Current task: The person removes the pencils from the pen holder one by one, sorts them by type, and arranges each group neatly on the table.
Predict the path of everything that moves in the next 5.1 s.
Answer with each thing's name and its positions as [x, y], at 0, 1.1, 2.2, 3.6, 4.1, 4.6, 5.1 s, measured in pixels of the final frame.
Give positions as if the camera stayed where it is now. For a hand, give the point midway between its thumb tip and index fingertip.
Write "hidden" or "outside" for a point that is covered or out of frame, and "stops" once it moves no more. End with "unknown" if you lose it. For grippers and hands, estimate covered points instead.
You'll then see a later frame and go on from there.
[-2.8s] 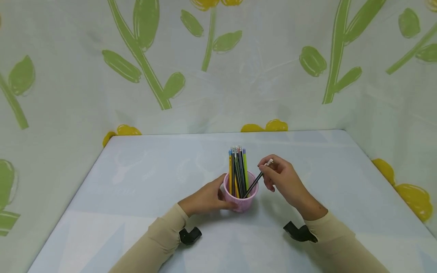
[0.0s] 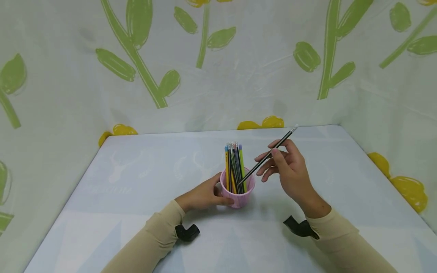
black striped pencil: [268, 155] [274, 155] [266, 169] [258, 178] [257, 183] stops
right hand: [270, 149] [268, 145] [260, 164] [256, 177] [255, 178] [253, 168] [247, 158]

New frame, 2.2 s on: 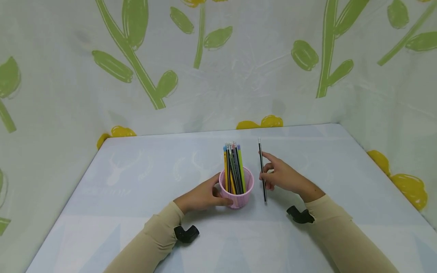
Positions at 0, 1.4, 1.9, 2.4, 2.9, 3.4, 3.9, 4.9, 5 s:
black striped pencil: [262, 171] [255, 179] [254, 185] stops
right hand: [259, 164] [255, 177] [254, 178] [252, 168] [246, 158] [236, 163] [233, 167] [229, 172] [228, 172]

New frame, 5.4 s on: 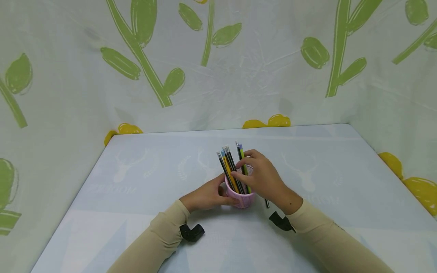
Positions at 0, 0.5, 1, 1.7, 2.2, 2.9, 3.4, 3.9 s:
black striped pencil: [242, 165] [239, 168] [241, 167] [257, 150] [274, 144] [273, 155] [272, 165] [272, 173]
right hand: [233, 173] [235, 173] [237, 168] [254, 151] [271, 145] [268, 151] [266, 159] [267, 164]

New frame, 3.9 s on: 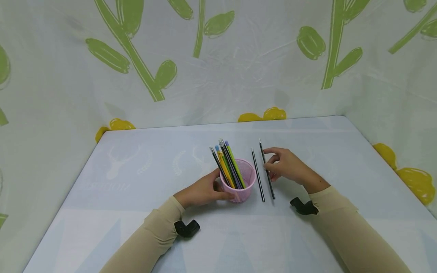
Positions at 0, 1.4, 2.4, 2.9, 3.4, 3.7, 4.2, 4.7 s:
black striped pencil: [267, 170] [263, 174] [261, 195] stops
right hand: [263, 159] [259, 165] [258, 159] [253, 157] [238, 155] [233, 156] [230, 160] [228, 162]

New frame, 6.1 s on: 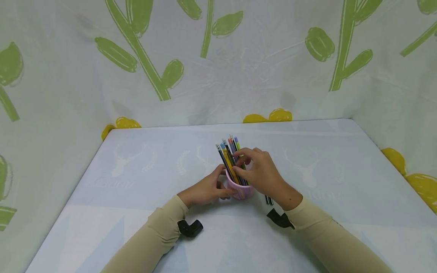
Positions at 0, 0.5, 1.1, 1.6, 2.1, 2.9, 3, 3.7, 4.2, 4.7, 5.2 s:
black striped pencil: [233, 161] [235, 155] [260, 144] [279, 141] [275, 149] [270, 164] [271, 167] [270, 173] [271, 176] stops
right hand: [232, 164] [239, 155] [263, 142] [276, 137] [270, 141] [266, 152] [266, 153] [265, 159] [265, 163] stops

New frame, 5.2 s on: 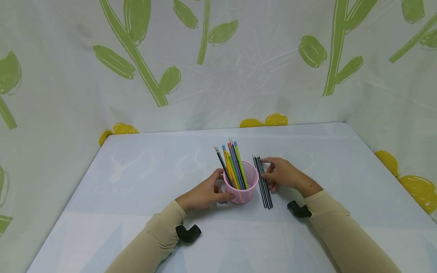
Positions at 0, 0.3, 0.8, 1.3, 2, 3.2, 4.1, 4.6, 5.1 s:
right hand: [260, 169] [260, 169] [258, 162] [253, 160] [242, 158] [226, 168] [223, 171] stops

